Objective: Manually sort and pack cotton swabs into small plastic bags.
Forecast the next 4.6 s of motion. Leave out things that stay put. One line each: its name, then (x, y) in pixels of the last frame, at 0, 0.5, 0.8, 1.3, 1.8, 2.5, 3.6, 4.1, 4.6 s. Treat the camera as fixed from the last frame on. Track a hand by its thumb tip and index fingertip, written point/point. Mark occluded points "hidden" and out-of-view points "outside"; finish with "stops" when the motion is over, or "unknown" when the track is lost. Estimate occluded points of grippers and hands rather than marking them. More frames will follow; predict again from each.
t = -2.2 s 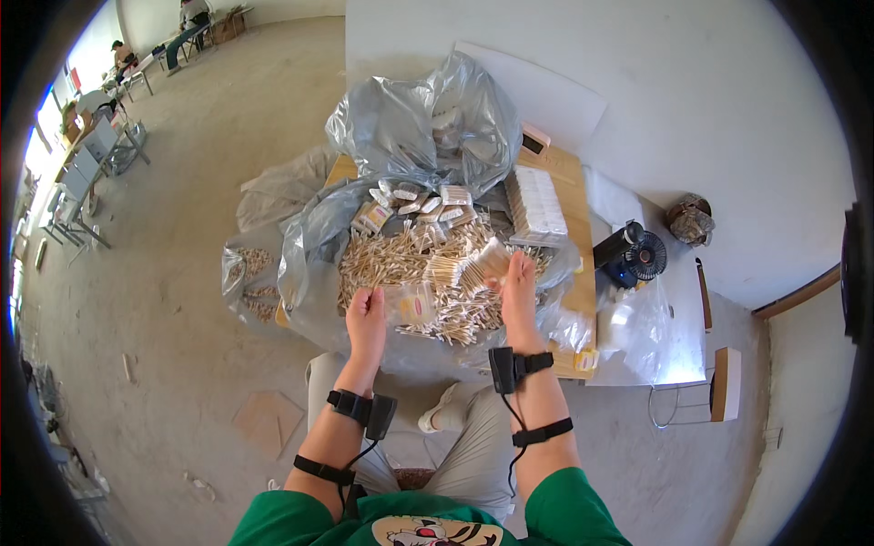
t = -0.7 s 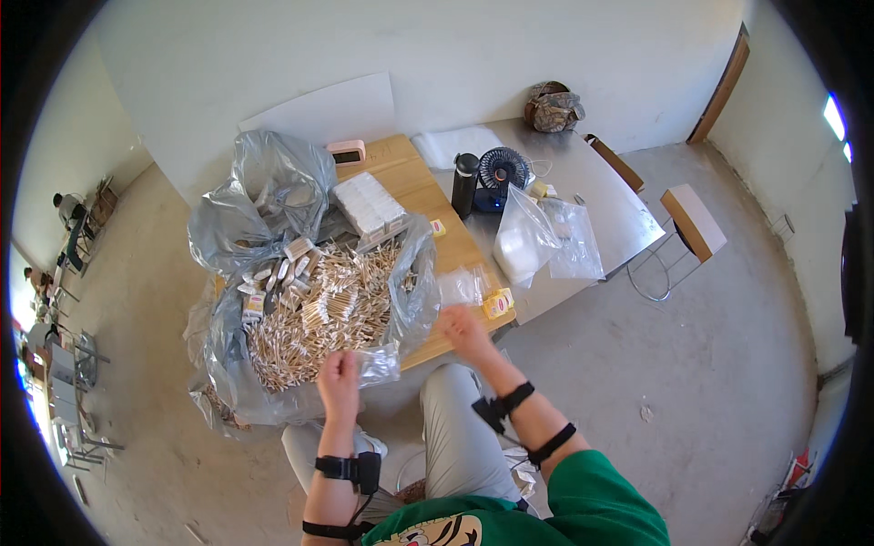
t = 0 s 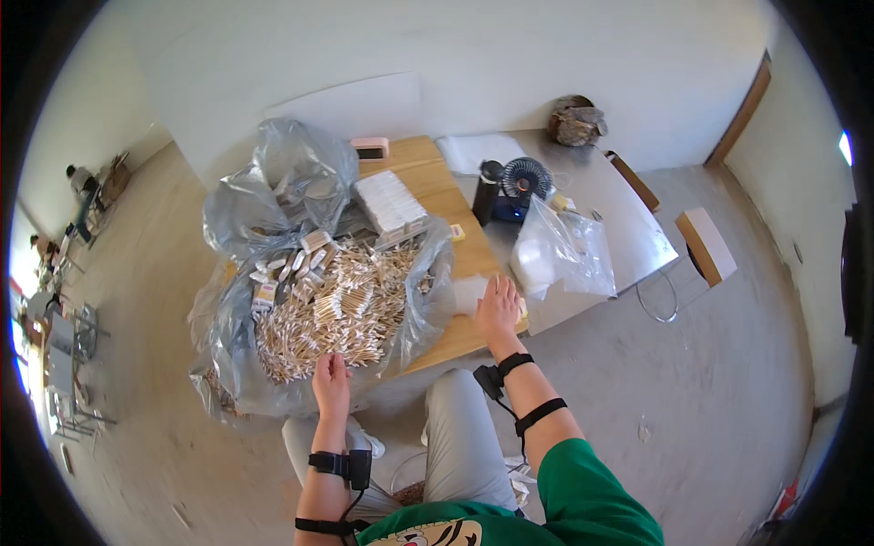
small clear swab bag: (265, 296) (265, 296) (265, 296) (265, 296) (265, 302) (277, 322) (268, 335) (334, 351) (340, 354)
yellow label card: hidden hidden hidden hidden hidden (278, 321) (270, 333) (336, 350) hidden
bunch of cotton swabs: hidden (268, 294) (268, 294) (268, 294) (265, 302) (276, 322) (268, 335) (334, 351) (342, 352)
left hand: (339, 356)/(343, 362) (302, 341)/(288, 331) (311, 311)/(300, 296) (318, 293)/(301, 277) (277, 306)/(277, 307) (270, 322)/(285, 318) (270, 341)/(281, 335) (318, 342)/(331, 348) (341, 360)/(348, 373)
right hand: (485, 300)/(497, 280) (457, 301)/(466, 279) (457, 300)/(462, 284) unknown

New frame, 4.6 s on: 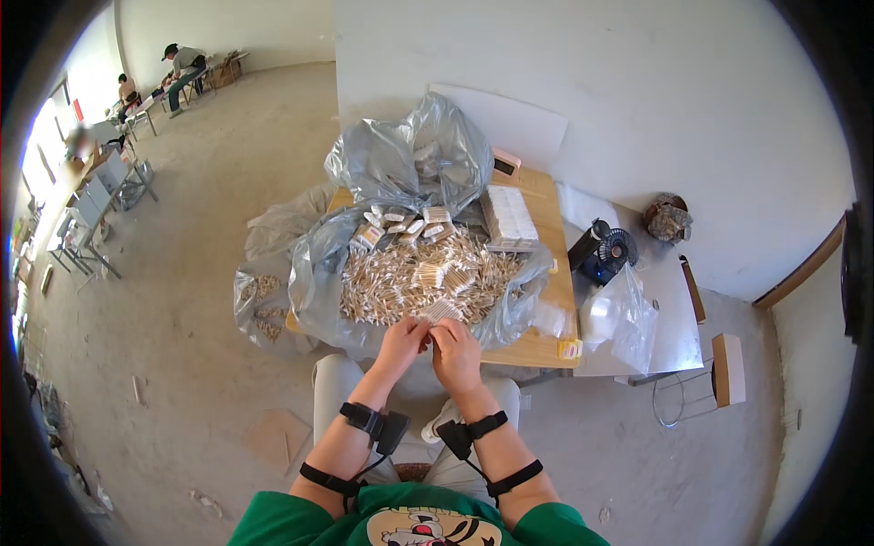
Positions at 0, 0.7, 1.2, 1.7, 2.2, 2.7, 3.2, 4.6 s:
small clear swab bag: (437, 314) (428, 331) (427, 327) (425, 318) (431, 311) (432, 309) (412, 302) (469, 320)
yellow label card: hidden hidden hidden hidden (436, 314) (441, 314) (410, 305) (562, 344)
bunch of cotton swabs: (440, 313) (431, 320) (425, 325) (425, 318) (434, 312) (439, 311) (442, 299) (477, 272)
left hand: (426, 321)/(425, 335) (429, 338)/(422, 343) (425, 334)/(415, 330) (426, 323)/(414, 323) (414, 299)/(414, 307) (413, 303)/(414, 312) (389, 290)/(393, 300) (447, 301)/(449, 310)
right hand: (436, 335)/(434, 332) (441, 339)/(441, 326) (448, 331)/(447, 325) (450, 312)/(447, 307) (456, 301)/(450, 304) (462, 299)/(459, 310) (458, 286)/(461, 300) (562, 344)/(573, 337)

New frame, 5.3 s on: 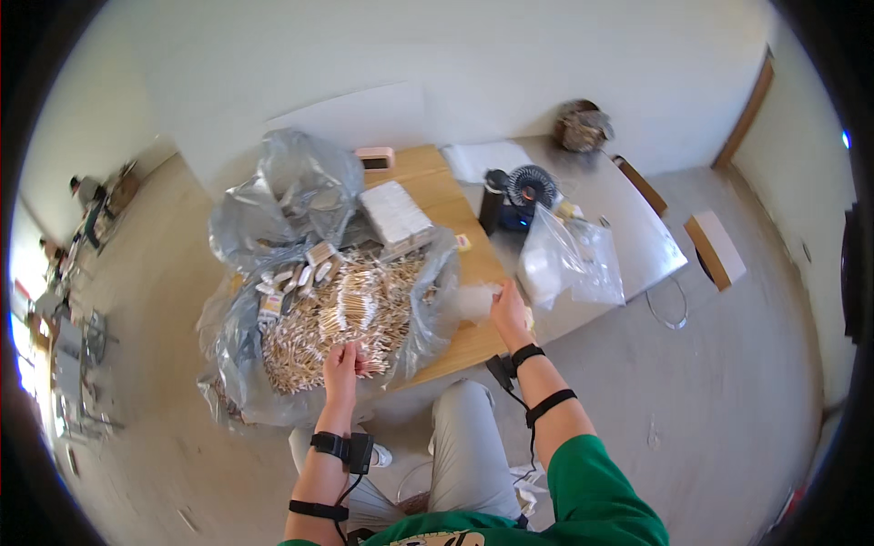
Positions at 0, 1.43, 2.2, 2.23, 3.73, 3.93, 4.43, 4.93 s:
small clear swab bag: hidden (337, 267) (337, 267) (337, 267) (355, 303) (360, 315) (353, 345) (372, 360)
left hand: (347, 342)/(357, 350) (335, 336)/(322, 315) (331, 336)/(315, 318) (332, 336)/(315, 318) (323, 322)/(320, 318) (331, 320)/(339, 325) (342, 339)/(347, 349) (359, 361)/(357, 363)
right hand: (495, 296)/(503, 284) (361, 305)/(358, 287) (376, 306)/(375, 289) (375, 308)/(373, 291) (365, 302)/(366, 295) (368, 305)/(368, 298) (349, 349)/(346, 338) (367, 359)/(359, 345)

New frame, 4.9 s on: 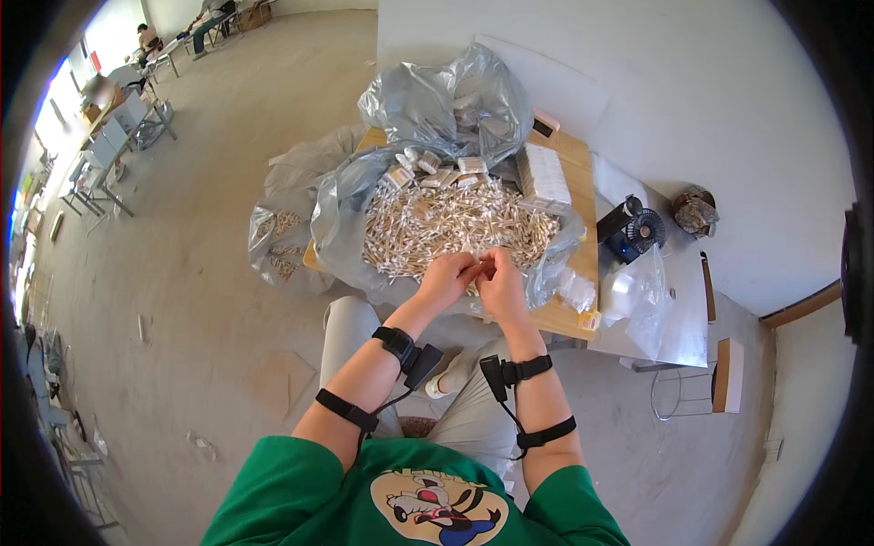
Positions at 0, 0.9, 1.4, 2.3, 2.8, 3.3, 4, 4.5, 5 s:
small clear swab bag: (477, 274) (466, 271) (464, 262) (464, 244) (465, 233) (464, 236) (453, 240) (441, 218) (440, 218)
bunch of cotton swabs: hidden hidden (464, 262) (464, 248) (465, 234) (470, 239) (471, 247) (474, 230) hidden
left hand: (478, 267)/(472, 269) (470, 264)/(461, 266) (461, 266)/(454, 268) (463, 241)/(456, 237) (451, 223)/(451, 225) (448, 232)/(448, 236) (438, 225)/(431, 234) (427, 203)/(420, 211) (421, 201)/(413, 213)
right hand: (482, 270)/(485, 255) (470, 269)/(477, 254) (477, 260)/(482, 254) (472, 229)/(471, 230) (488, 236)/(474, 240) (494, 231)/(484, 242) (492, 231)/(489, 245) (486, 222)/(491, 223) (480, 238)/(483, 234)

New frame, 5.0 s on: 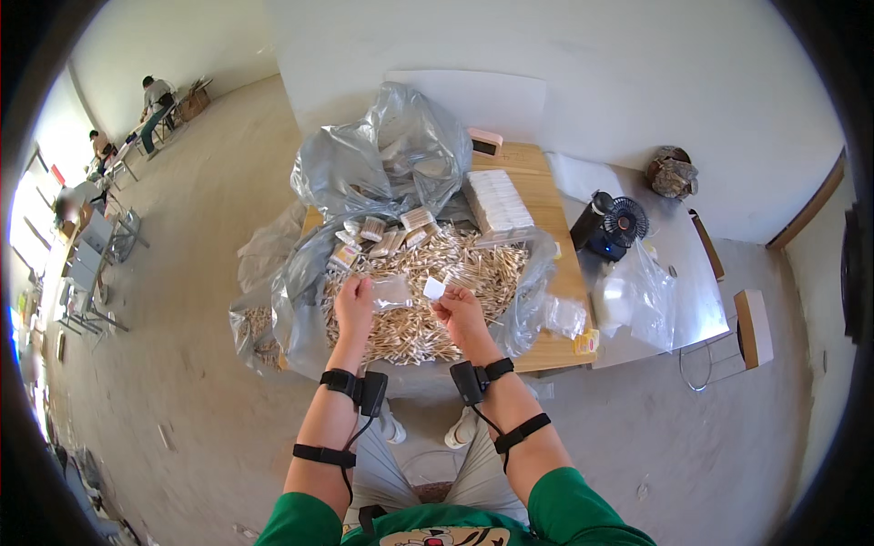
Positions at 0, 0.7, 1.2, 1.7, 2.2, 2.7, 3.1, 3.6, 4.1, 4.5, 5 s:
small clear swab bag: (391, 292) (405, 309) (486, 327) (557, 311) hidden hidden hidden (559, 301) stops
small clear swab bag: hidden hidden hidden hidden hidden hidden hidden hidden (428, 231) (442, 264) (430, 300)
yellow label card: (434, 288) (583, 336) stops
bunch of cotton swabs: hidden hidden hidden hidden hidden hidden hidden hidden (428, 231) (442, 264) (430, 300)
left hand: (368, 278)/(364, 292) (379, 291)/(381, 308) (456, 306)/(457, 316) (412, 306)/(407, 302) (386, 313)/(371, 293) (387, 308)/(372, 291) (383, 310)/(369, 293) (381, 311)/(366, 293) (386, 309)/(370, 291) (384, 308)/(368, 289) (404, 300)/(409, 310)
right hand: (442, 295)/(445, 289) (588, 331)/(592, 328) (540, 327)/(549, 321) (573, 316)/(586, 309) (536, 313)/(549, 293) (544, 302)/(550, 294) (538, 303)/(544, 294) (465, 244)/(465, 237) (432, 231)/(439, 226) (459, 261)/(466, 257) (451, 294)/(454, 291)

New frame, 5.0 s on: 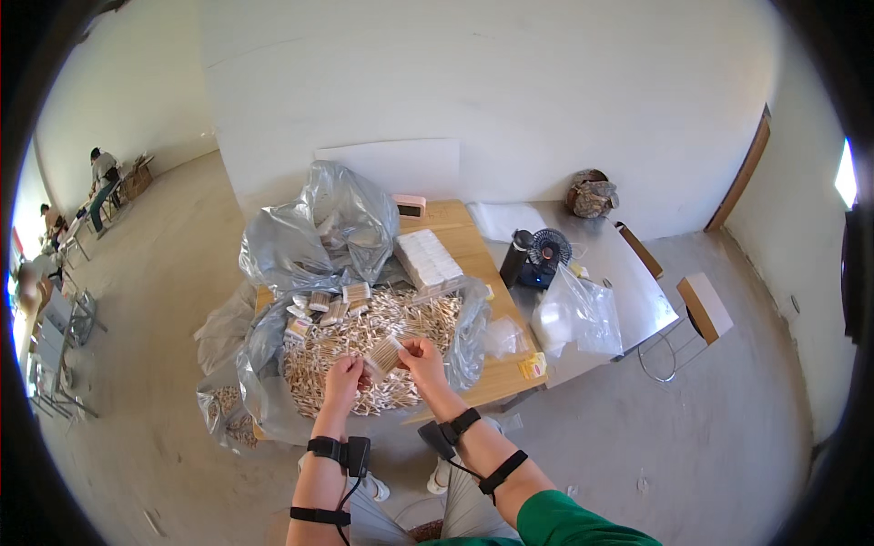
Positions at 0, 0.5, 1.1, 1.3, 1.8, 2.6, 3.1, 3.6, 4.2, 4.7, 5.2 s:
small clear swab bag: (384, 356) (378, 384) (393, 371) (388, 383) (385, 389) (389, 377) (376, 376) (369, 366) (364, 376) (339, 356) (408, 358)
yellow label card: hidden hidden hidden hidden hidden (377, 376) (373, 372) (368, 367) (363, 377) (313, 352) (344, 375)
bunch of cotton swabs: (384, 356) (388, 361) (395, 367) (395, 369) (394, 371) (392, 376) (379, 377) (375, 368) (395, 366) (392, 346) (392, 346)
left hand: (361, 359)/(367, 368) (376, 376)/(378, 384) (375, 377)/(375, 387) (385, 385)/(375, 387) (388, 392)/(371, 389) (373, 378)/(354, 370) (375, 377)/(366, 375) (348, 361)/(349, 366) (340, 362)/(339, 375) (319, 337)/(325, 351) (334, 366)/(328, 371)
right hand: (401, 348)/(404, 346) (387, 385)/(388, 376) (392, 397)/(387, 387) (397, 400)/(391, 388) (396, 393)/(396, 382) (411, 371)/(411, 364) (381, 365)/(380, 363) (395, 353)/(390, 357) (405, 346)/(412, 358) (376, 363)/(381, 366) (426, 358)/(432, 348)

